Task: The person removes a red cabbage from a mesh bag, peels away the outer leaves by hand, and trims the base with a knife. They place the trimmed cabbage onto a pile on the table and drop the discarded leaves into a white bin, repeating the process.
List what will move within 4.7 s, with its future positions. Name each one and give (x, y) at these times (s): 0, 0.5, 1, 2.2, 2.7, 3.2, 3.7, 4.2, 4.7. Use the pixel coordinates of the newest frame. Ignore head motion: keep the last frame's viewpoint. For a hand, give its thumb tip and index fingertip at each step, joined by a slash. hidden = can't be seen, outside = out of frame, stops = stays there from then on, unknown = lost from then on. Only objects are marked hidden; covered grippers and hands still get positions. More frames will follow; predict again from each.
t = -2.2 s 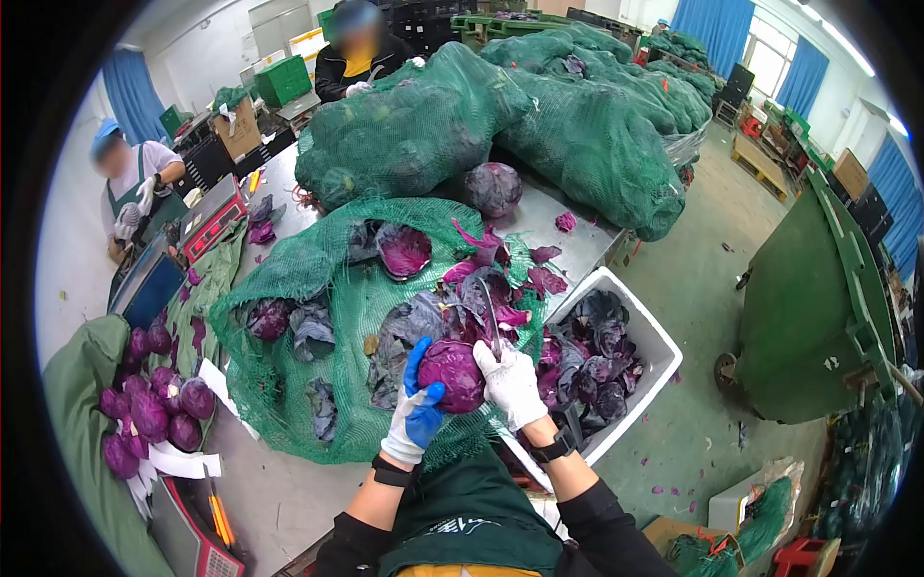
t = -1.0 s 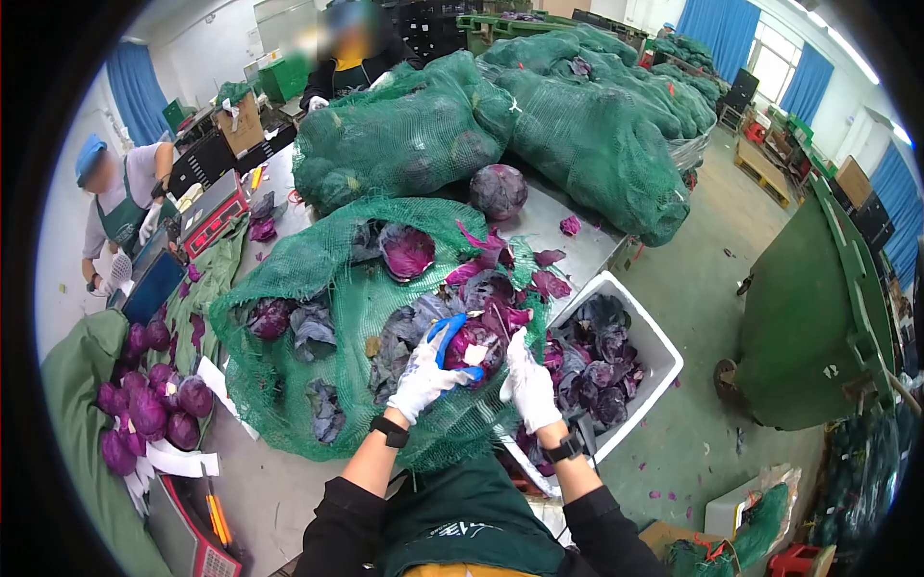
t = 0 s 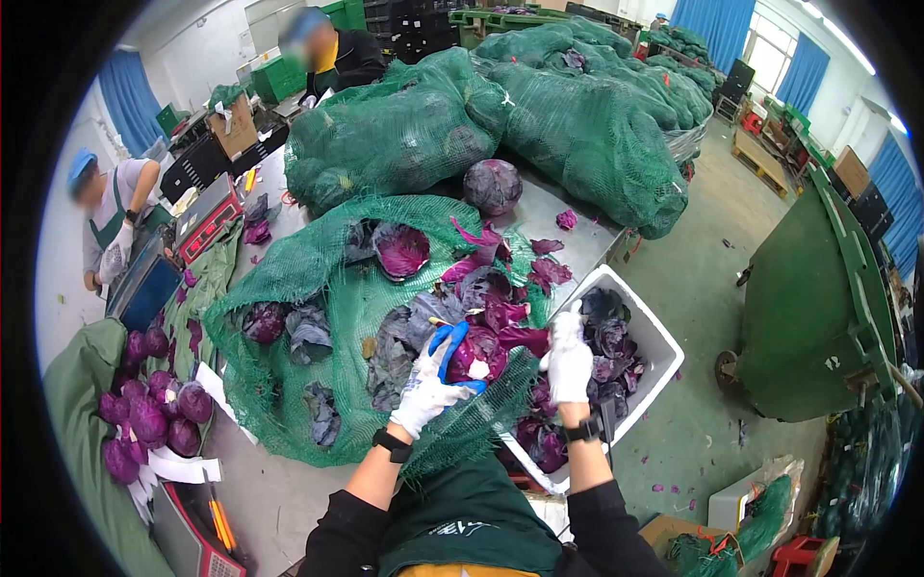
red cabbage: (475, 358) (483, 359) (484, 361) (466, 352) (467, 349) (483, 312) (320, 309) (171, 359) (166, 313)
knife: (550, 317) (533, 324) (557, 309) (534, 334) (531, 329) (561, 329) (525, 325) (499, 329) (491, 332)
left hand: (476, 392)/(461, 329) (489, 396)/(473, 329) (486, 399)/(478, 333) (478, 371)/(451, 324) (440, 359)/(423, 326) (491, 332)/(478, 289) (270, 333)/(276, 292) (161, 355)/(155, 352) (277, 309)/(261, 291)
right hand: (545, 332)/(551, 323) (519, 346)/(524, 325) (554, 320)/(561, 324) (532, 347)/(525, 358) (516, 346)/(513, 350) (535, 348)/(531, 357) (511, 342)/(520, 339) (488, 349)/(498, 335) (481, 350)/(493, 333)

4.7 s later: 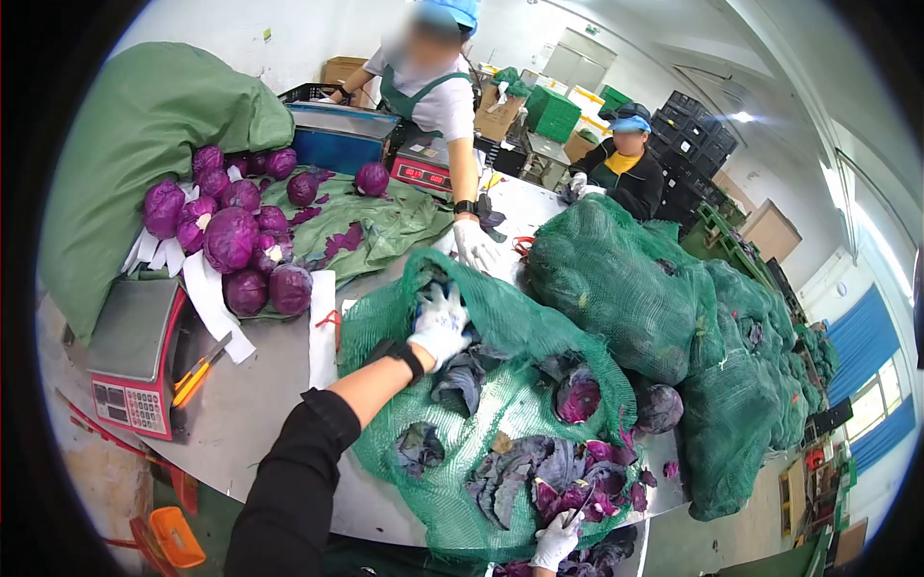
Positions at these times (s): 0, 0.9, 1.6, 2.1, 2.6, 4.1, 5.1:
red cabbage: (437, 313) (486, 435) (555, 519) (551, 512) (536, 510) (573, 526) (580, 535)
knife: (579, 509) (581, 509) (593, 515) (557, 521) (558, 499) (574, 567) (582, 561)
left hand: (464, 341)/(463, 309) (454, 401)/(494, 412) (570, 536)/(579, 493) (576, 521)/(575, 481) (543, 513)/(556, 483) (596, 514)/(600, 493) (601, 520)/(607, 501)
right hand: (561, 515)/(577, 510) (541, 523)/(575, 505) (564, 533)/(580, 519) (547, 535)/(551, 533) (548, 511)/(543, 511) outside/(584, 566) (571, 571)/(583, 561)

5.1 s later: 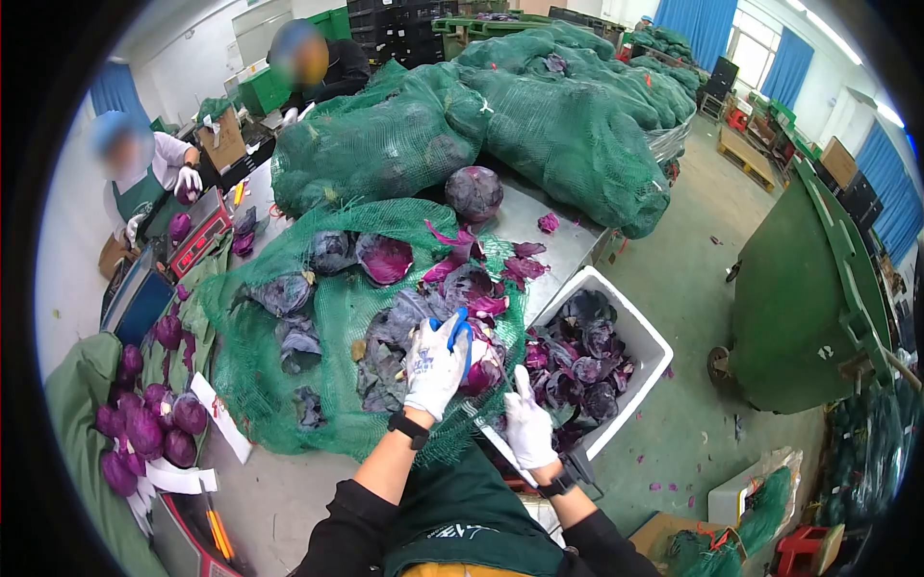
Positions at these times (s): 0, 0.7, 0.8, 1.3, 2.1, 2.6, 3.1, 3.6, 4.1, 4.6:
knife: (508, 379) (555, 339) (518, 346) (547, 317) (497, 366) (505, 413) (527, 357) (499, 342) (552, 326) (507, 327)
left hand: (466, 335)/(459, 313) (455, 347)/(449, 324) (457, 349)/(451, 325) (450, 363)/(446, 333) (438, 348)/(432, 324) (441, 347)/(430, 323) (473, 363)/(449, 331) (491, 365)/(470, 333) (450, 371)/(438, 334) (476, 387)/(459, 340)
right hand: (506, 398)/(511, 378) (537, 342)/(555, 339) (499, 353)/(526, 330) (525, 321)/(537, 326) (502, 397)/(504, 375) (508, 424)/(508, 410) (523, 364)/(510, 372) (501, 368)/(501, 350) (540, 342)/(540, 334) (512, 332)/(514, 344)

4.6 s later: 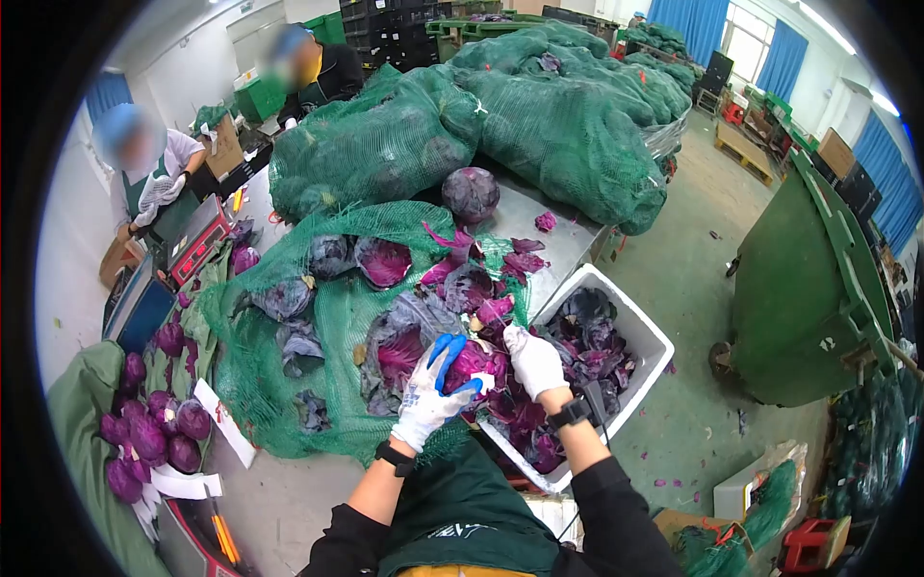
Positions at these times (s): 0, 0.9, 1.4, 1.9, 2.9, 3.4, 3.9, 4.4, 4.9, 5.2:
red cabbage: (474, 371) (467, 361) (449, 358) (451, 358) (452, 361) (452, 375) (461, 378) (425, 350) (460, 344) (462, 348)
knife: (505, 326) (491, 333) (506, 337) (510, 338) (472, 337) (510, 308) (480, 322) (490, 318) (502, 319) (496, 340)
left hand: (475, 387)/(458, 340) (477, 359)/(467, 327) (423, 341)/(427, 327) (457, 371)/(437, 323) (451, 389)/(446, 324) (455, 411)/(449, 341) (480, 413)/(476, 354) (403, 359)/(402, 338) (466, 341)/(455, 311) (479, 357)/(449, 314)
right hand: (510, 331)/(513, 343) (495, 337)/(501, 345) (485, 369)/(506, 347) (499, 349)/(502, 360) (462, 379)/(470, 337) (489, 340)/(512, 313) (478, 344)/(485, 352) (465, 363)/(501, 308) (502, 342)/(511, 326) (485, 374)/(491, 342)

